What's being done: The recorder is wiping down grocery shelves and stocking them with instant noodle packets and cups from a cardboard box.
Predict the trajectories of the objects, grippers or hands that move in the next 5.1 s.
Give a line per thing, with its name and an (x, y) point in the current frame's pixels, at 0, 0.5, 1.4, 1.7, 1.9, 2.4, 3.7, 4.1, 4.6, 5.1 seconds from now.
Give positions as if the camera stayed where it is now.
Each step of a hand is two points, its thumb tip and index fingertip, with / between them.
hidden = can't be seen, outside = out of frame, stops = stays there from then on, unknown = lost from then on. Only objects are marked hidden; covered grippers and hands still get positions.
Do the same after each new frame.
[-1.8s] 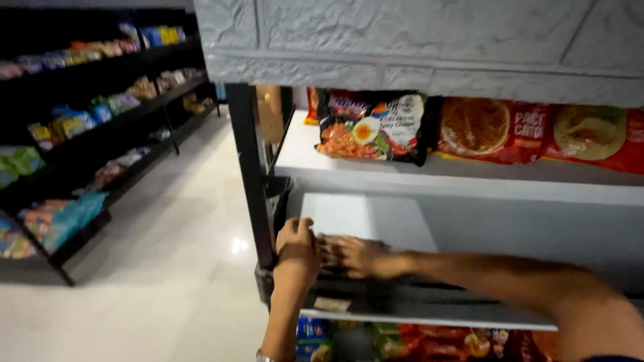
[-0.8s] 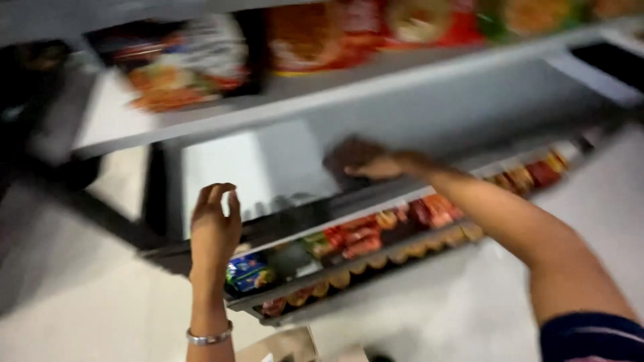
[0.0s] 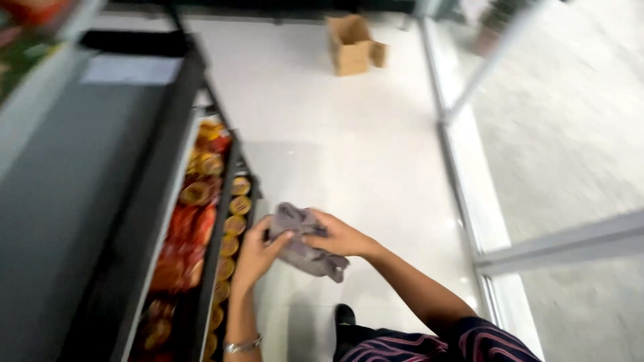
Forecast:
grey cleaning cloth: (305, 244) (407, 138) (506, 144) (545, 161) (551, 155) (489, 197) (73, 308) (76, 155) outside outside
left hand: (292, 234)/(287, 222) (399, 123)/(395, 122) (516, 121)/(516, 137) (565, 144)/(563, 148) (583, 137)/(591, 145) (540, 213)/(531, 226) (122, 239)/(89, 244) (144, 230)/(121, 232) (228, 328)/outside outside
right hand: (306, 241)/(296, 220) (426, 150)/(426, 148) (518, 142)/(537, 148) (552, 168)/(566, 176) (560, 165)/(576, 176) (494, 211)/(502, 230) (94, 301)/(55, 310) (70, 182)/(64, 167) (41, 325)/(13, 308) outside

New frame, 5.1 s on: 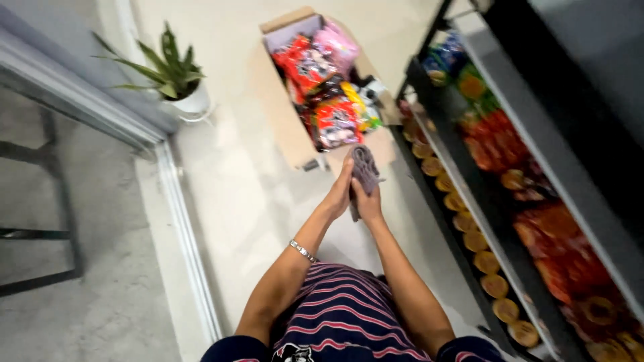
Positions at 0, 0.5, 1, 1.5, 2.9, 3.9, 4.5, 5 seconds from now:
grey cleaning cloth: (364, 173) (321, 139) (328, 94) (278, 34) outside outside outside outside
red Shin Ramyun noodle packet: (305, 66) (305, 66) (317, 61) (275, 32) outside outside outside outside
left hand: (350, 158)/(358, 147) (286, 115)/(299, 123) (316, 74)/(303, 76) (271, 48)/(272, 43) outside outside outside outside
right hand: (354, 179)/(353, 167) (323, 136)/(324, 132) (325, 100)/(328, 100) (269, 48)/(272, 25) outside outside outside outside

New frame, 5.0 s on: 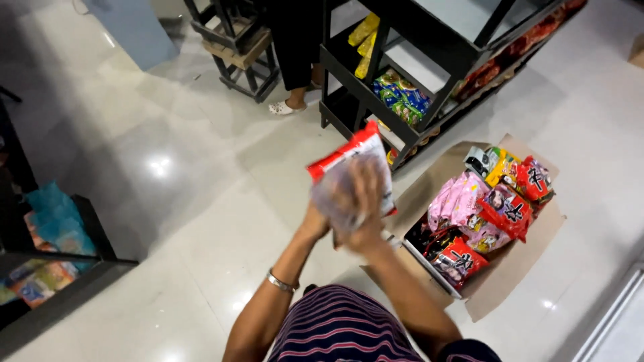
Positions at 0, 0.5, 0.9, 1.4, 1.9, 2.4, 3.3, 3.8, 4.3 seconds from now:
grey cleaning cloth: (340, 196) (357, 179) (409, 178) (436, 99) (424, 58) outside outside outside outside
red Shin Ramyun noodle packet: (352, 171) (333, 150) (424, 117) (415, 64) outside outside outside outside outside
left hand: (333, 186)/(341, 171) (320, 145)/(333, 138) (377, 114)/(375, 91) (401, 66)/(400, 46) outside outside outside outside outside
right hand: (330, 203)/(339, 174) (336, 201)/(362, 167) (428, 155)/(433, 149) (423, 81)/(437, 74) (424, 54)/(438, 50) outside outside outside outside

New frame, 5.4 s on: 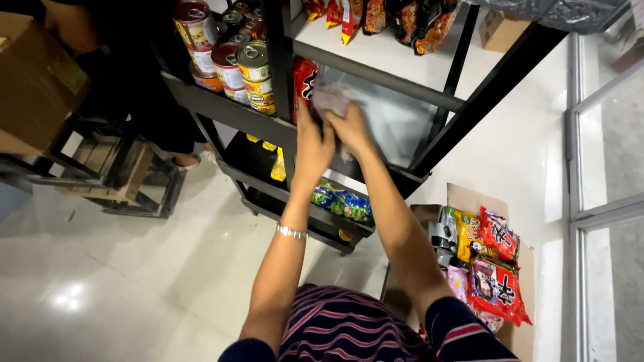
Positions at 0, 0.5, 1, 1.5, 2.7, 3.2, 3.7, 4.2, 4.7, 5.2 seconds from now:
grey cleaning cloth: (331, 103) (443, 262) outside outside outside outside outside outside (330, 295) (383, 238)
red Shin Ramyun noodle packet: (497, 290) (497, 290) (497, 290) (497, 290) outside outside outside outside (311, 253) (364, 192)
left hand: (327, 126)/(302, 100) (435, 270)/(440, 238) (502, 328)/(507, 308) (504, 286)/(501, 270) outside outside outside outside (290, 322)/(277, 260) (356, 260)/(355, 203)
right hand: (329, 115)/(332, 100) (422, 275)/(425, 264) outside outside outside outside outside outside (338, 283)/(333, 260) (361, 240)/(396, 193)

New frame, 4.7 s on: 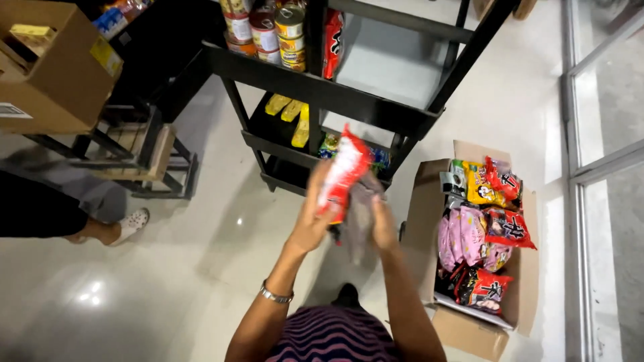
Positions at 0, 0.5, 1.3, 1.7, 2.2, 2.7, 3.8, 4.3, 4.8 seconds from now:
grey cleaning cloth: (362, 211) (410, 144) (398, 101) (394, 86) (380, 73) (369, 75) (373, 78) (477, 236) (507, 315)
red Shin Ramyun noodle packet: (343, 179) (389, 115) (379, 82) (384, 47) (367, 40) (347, 40) (341, 62) (341, 62) hidden
left hand: (340, 207)/(325, 164) (388, 161)/(387, 110) (370, 110)/(369, 75) (374, 87)/(372, 55) (367, 67)/(357, 35) (357, 63)/(340, 46) (366, 95)/(356, 68) (450, 223)/(466, 229) (521, 256)/(524, 239)
right hand: (369, 198)/(362, 184) (392, 144)/(418, 109) (381, 107)/(404, 82) (377, 84)/(396, 52) (367, 62)/(384, 39) (360, 63)/(366, 43) (369, 90)/(375, 75) (458, 238)/(466, 232) (520, 320)/(514, 318)

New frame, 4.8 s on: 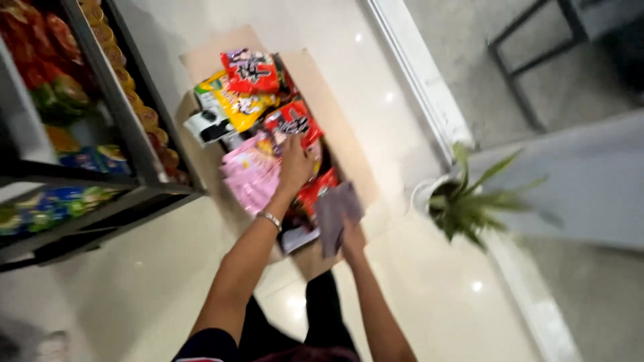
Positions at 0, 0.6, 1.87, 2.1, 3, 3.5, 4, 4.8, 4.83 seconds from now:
grey cleaning cloth: (337, 213) (329, 166) (419, 227) (516, 180) (476, 139) (334, 148) (342, 294) outside (220, 361)
red Shin Ramyun noodle packet: (293, 123) (299, 154) (362, 276) (440, 199) (389, 163) (307, 190) (287, 268) outside outside
left hand: (309, 153)/(299, 133) (291, 168)/(285, 157) (344, 330)/(337, 291) (409, 229)/(398, 211) (398, 190)/(379, 163) (320, 237)/(297, 209) (326, 295)/(287, 281) outside outside
right hand: (346, 212)/(346, 207) (326, 173)/(323, 164) (409, 244)/(389, 216) (497, 202)/(475, 163) (476, 179)/(472, 129) (352, 175)/(320, 127) (363, 308)/(316, 284) outside outside/(212, 361)

